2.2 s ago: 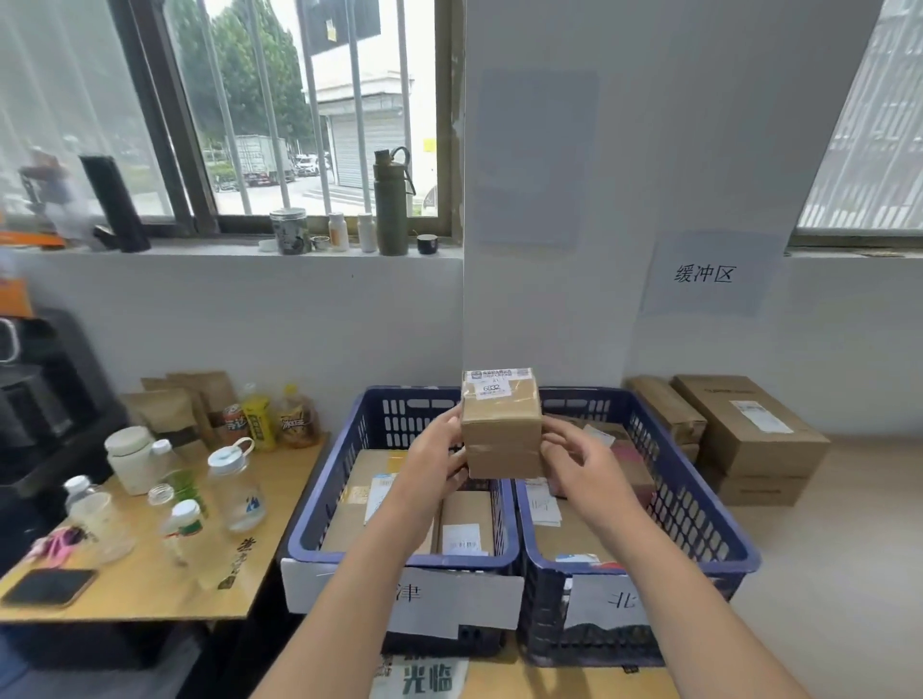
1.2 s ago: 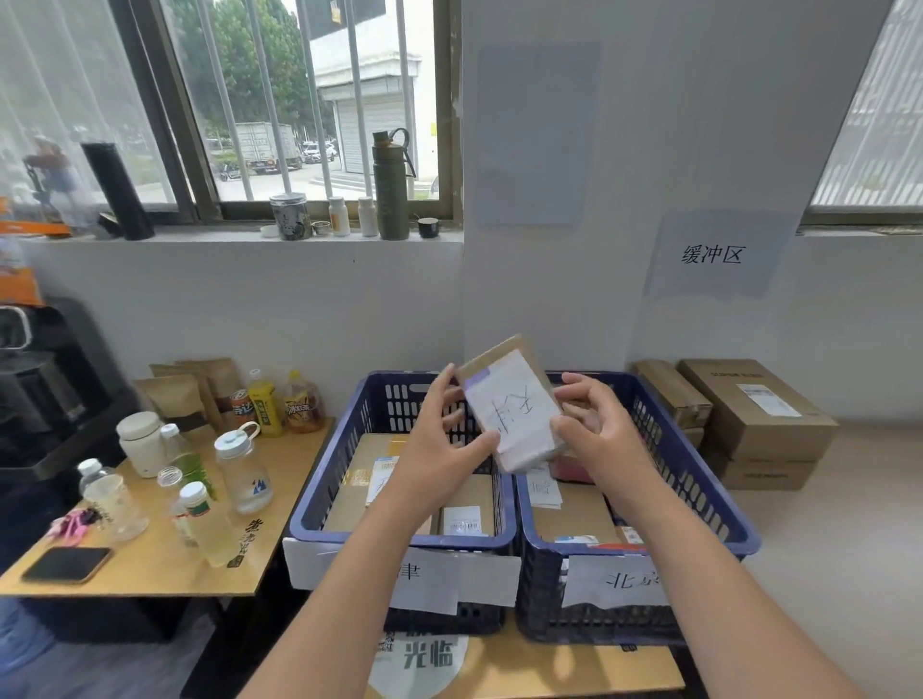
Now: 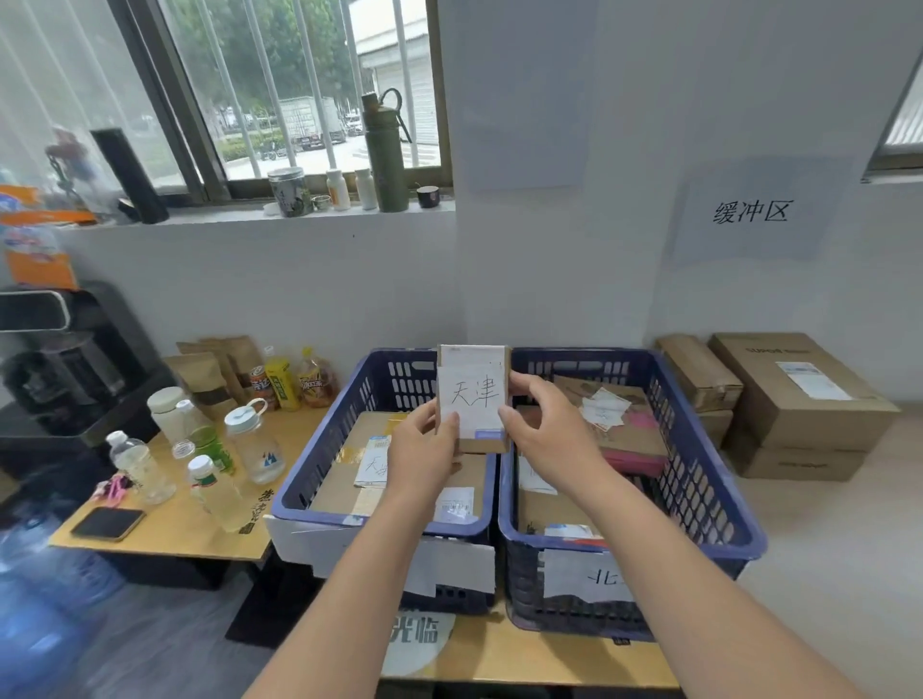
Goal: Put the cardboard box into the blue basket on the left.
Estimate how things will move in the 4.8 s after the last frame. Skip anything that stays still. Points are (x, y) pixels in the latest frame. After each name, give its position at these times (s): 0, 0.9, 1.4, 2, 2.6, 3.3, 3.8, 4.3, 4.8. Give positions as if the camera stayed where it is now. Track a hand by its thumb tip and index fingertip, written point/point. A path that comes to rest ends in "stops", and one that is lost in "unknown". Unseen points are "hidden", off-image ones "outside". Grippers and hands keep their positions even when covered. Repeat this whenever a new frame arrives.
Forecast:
small cardboard box with white label: (473, 398) (451, 371) (458, 377) (453, 382) (459, 398) (466, 417) (464, 408) hidden hidden
left hand: (449, 409)/(455, 395) (437, 396)/(444, 366) (446, 385)/(452, 372) (443, 401)/(453, 385) (448, 428)/(456, 418) (444, 439)/(451, 432) (479, 356)/(491, 349) (720, 349)/(733, 343) (784, 403)/(766, 400)
right hand: (504, 403)/(507, 370) (451, 404)/(463, 386) (457, 408)/(462, 383) (469, 413)/(459, 398) (467, 425)/(466, 410) (469, 456)/(470, 441) (488, 373)/(483, 377) (848, 383)/(839, 380) (895, 402)/(916, 401)

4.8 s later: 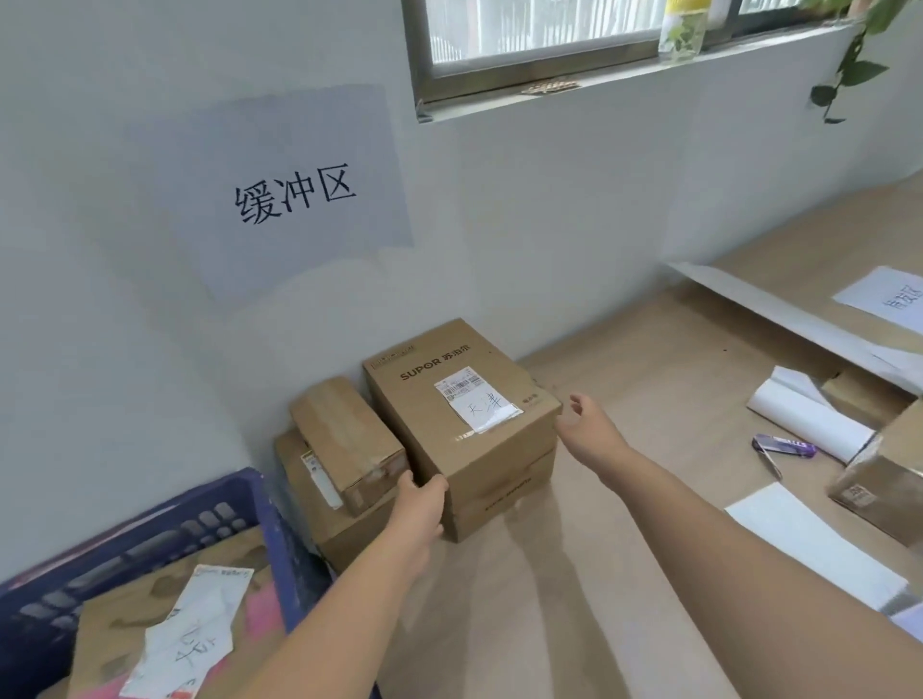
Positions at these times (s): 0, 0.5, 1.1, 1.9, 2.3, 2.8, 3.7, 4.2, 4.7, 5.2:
large SUPOR cardboard box: (464, 418) (492, 427) (507, 434) outside outside outside outside outside outside outside
left hand: (443, 482)/(429, 471) (456, 475)/(459, 460) (439, 476)/(422, 483) unknown
right hand: (552, 415)/(570, 394) (557, 412)/(564, 422) (583, 433)/(597, 442) unknown

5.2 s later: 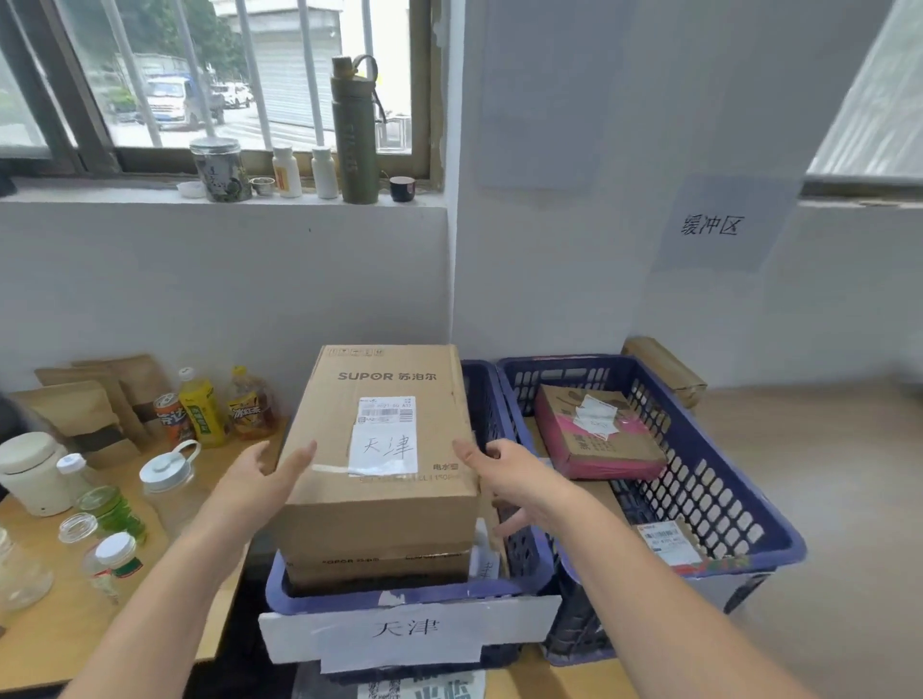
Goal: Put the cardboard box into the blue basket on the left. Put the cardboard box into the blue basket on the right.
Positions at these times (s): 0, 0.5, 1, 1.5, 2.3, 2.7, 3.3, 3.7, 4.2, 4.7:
large SUPOR cardboard box: (381, 454) (334, 447) stops
long narrow taped cardboard box: (665, 369) (665, 369) (665, 369) (671, 364) (728, 313) (726, 274) (625, 403) (701, 484) (682, 480) (644, 440)
left hand: (323, 434)/(272, 439) (555, 342)/(505, 294) (722, 355)/(698, 348) (697, 380)/(682, 372) (712, 351)/(723, 340) (694, 321)/(690, 293) (594, 415)/(605, 406) (691, 451)/(671, 424) (772, 523)/(685, 432) (693, 504)/(643, 403)
right hand: (452, 435)/(485, 443) (654, 384)/(664, 384) (751, 372)/(750, 382) (713, 375)/(718, 373) (778, 330)/(767, 325) (799, 306)/(779, 292) (746, 443)/(718, 433) (814, 456)/(761, 470) (782, 500)/(763, 463) (741, 466)/(738, 411)

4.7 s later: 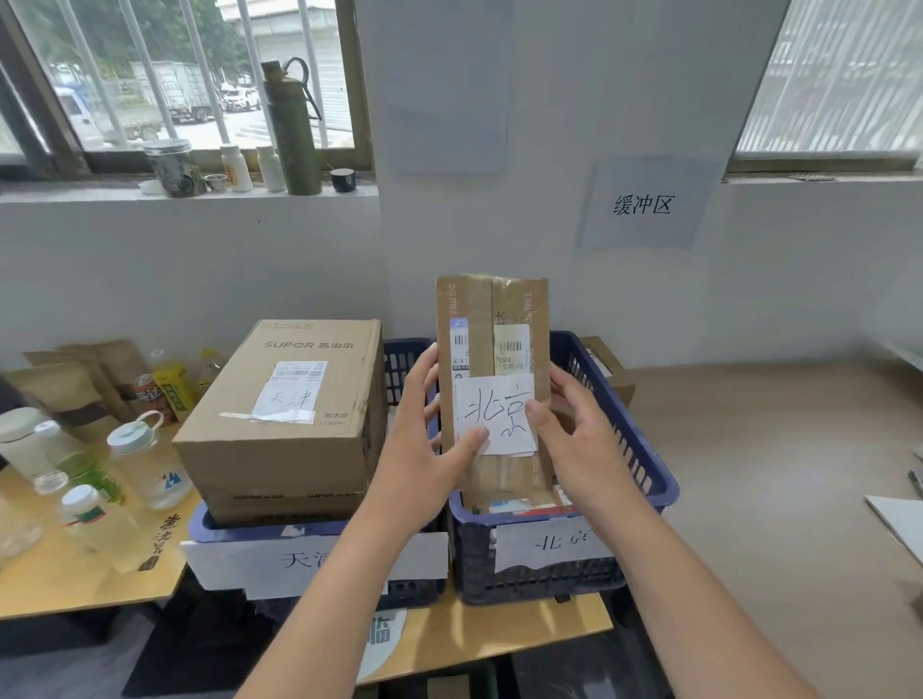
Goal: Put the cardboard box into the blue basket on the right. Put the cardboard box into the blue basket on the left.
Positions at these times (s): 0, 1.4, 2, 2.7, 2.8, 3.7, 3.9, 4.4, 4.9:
long narrow taped cardboard box: (495, 389) (579, 478) (577, 485) (575, 487) (575, 486) (570, 465) stops
left hand: (483, 428)/(440, 344) (576, 483)/(553, 449) (589, 488)/(564, 471) (579, 488)/(573, 476) (580, 489)/(573, 481) (587, 355)/(581, 350) (574, 358)/(565, 350) (567, 369)/(557, 359) (567, 359)/(560, 350)
right hand: (530, 397)/(539, 354) (614, 473)/(597, 440) (617, 477)/(603, 462) (609, 475)/(599, 463) (613, 473)/(602, 462) (637, 370)/(646, 376) (625, 366)/(640, 374) (618, 378)/(616, 378) (647, 377)/(640, 375)

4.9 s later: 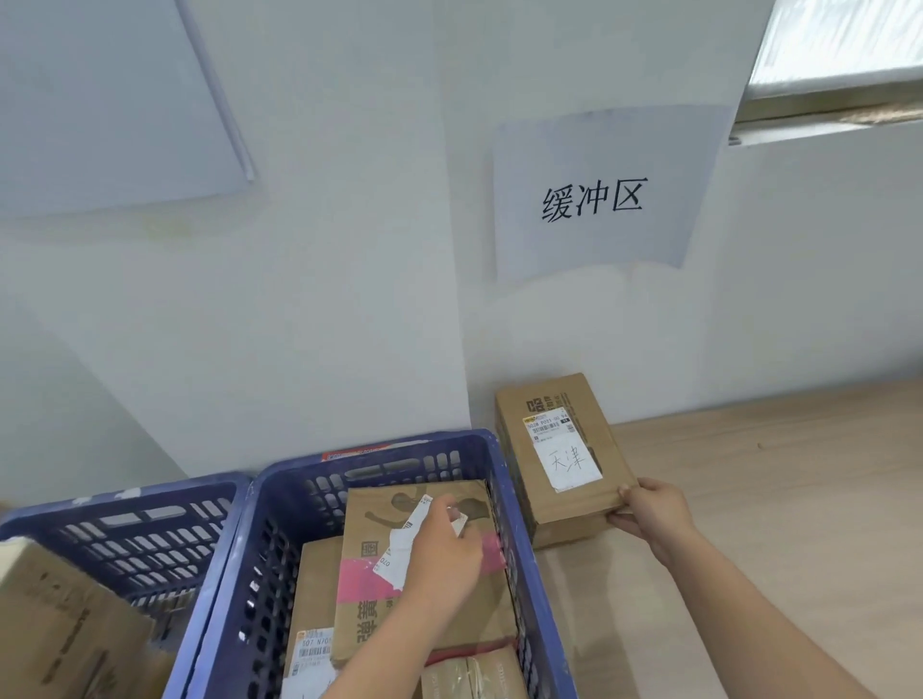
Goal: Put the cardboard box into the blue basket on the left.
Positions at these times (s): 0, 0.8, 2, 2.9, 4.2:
medium cardboard box with black print and white label: (565, 455) (503, 593) hidden outside outside
left hand: (464, 522)/(459, 492) outside unknown
right hand: (623, 494)/(612, 487) outside unknown

